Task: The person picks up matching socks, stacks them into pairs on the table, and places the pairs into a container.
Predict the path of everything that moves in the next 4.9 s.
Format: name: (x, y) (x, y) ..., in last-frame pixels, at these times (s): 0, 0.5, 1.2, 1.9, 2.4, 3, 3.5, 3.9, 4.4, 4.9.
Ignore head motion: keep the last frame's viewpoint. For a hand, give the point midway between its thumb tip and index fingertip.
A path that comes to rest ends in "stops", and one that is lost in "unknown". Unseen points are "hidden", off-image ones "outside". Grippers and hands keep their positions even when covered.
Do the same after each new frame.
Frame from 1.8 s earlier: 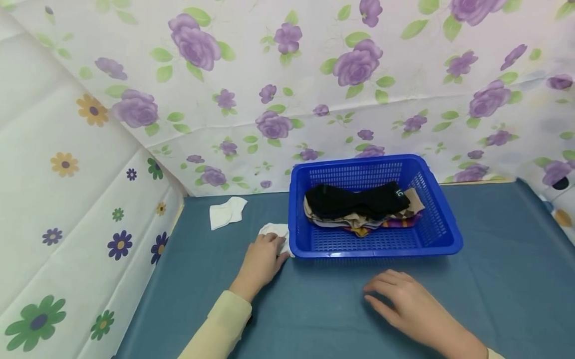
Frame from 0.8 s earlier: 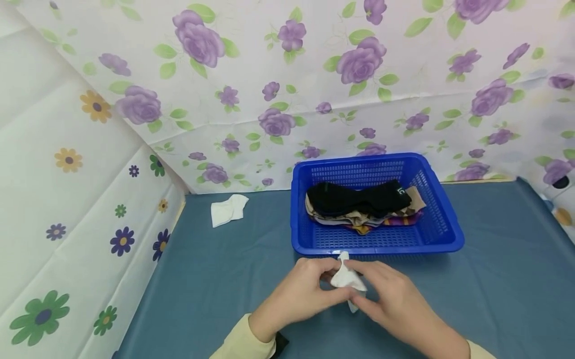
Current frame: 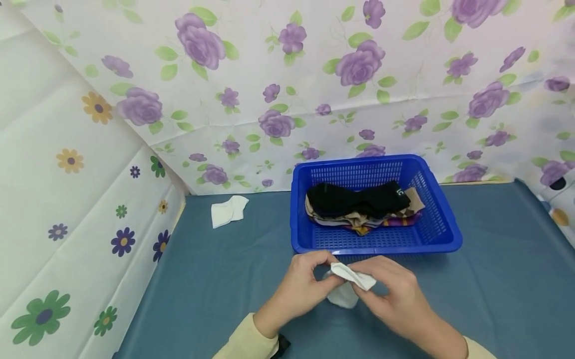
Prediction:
white ankle sock: (348, 283) (343, 283) (349, 271) (341, 285) (337, 284) stops
left hand: (341, 271) (348, 276) (312, 279) (299, 291) (310, 282) (309, 289) (309, 288) (303, 264) (251, 212) (245, 196)
right hand: (345, 273) (343, 267) (372, 262) (364, 273) (357, 286) (361, 286) (360, 287) (362, 278) (369, 279) (371, 280)

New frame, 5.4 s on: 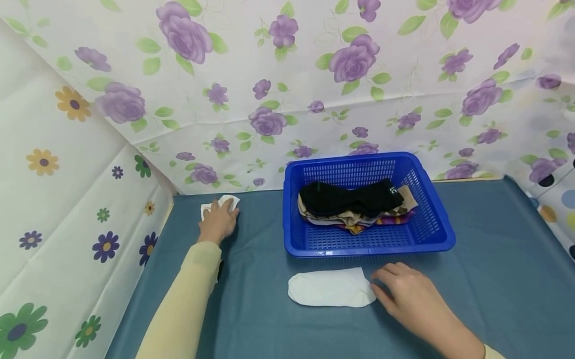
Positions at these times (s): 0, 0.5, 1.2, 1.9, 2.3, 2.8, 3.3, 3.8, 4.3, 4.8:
white ankle sock: (220, 204) (226, 215) (242, 227) (329, 263) (345, 270) (346, 279) (342, 282) (353, 273) (346, 261) (337, 259)
left hand: (233, 202) (232, 218) (243, 224) (328, 262) (349, 277) (332, 266) (342, 259) (340, 263) (316, 249) (304, 261)
right hand: (365, 283) (361, 282) (357, 282) (343, 273) (343, 266) (352, 259) (349, 262) (361, 248) (373, 239) (374, 246)

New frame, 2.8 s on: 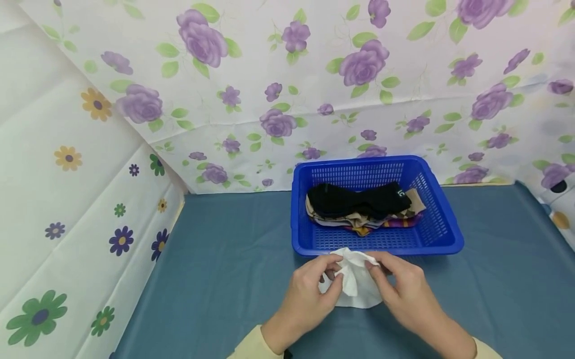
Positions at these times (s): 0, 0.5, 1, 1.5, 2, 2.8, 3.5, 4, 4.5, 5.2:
white ankle sock: (353, 273) (350, 275) (360, 268) (353, 257) (345, 254) (340, 277) (339, 282) (339, 284) stops
left hand: (338, 265) (349, 258) (347, 263) (324, 248) (311, 260) (304, 271) (307, 280) (307, 283) (310, 277) (305, 286)
right hand: (359, 259) (356, 261) (368, 248) (380, 240) (381, 247) (367, 276) (361, 280) (362, 284) (360, 282) (361, 287)

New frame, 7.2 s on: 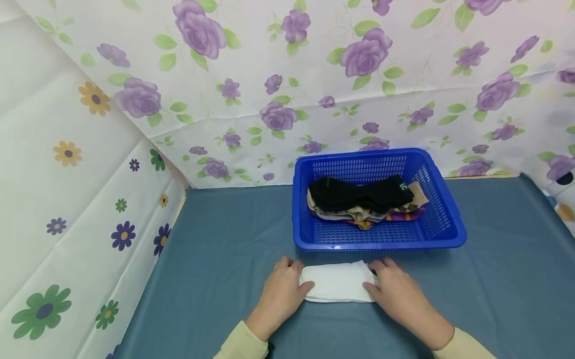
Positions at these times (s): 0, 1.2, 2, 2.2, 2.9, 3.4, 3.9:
white ankle sock: (338, 300) hidden (355, 253) (356, 225) hidden hidden hidden
white ankle sock: (338, 280) (343, 277) (356, 231) (360, 204) (361, 174) (357, 186) (358, 187)
left hand: (304, 273) (309, 265) (315, 223) (319, 196) (334, 174) (333, 187) (329, 182)
right hand: (360, 274) (364, 270) (382, 226) (384, 200) (380, 170) (376, 184) (378, 186)

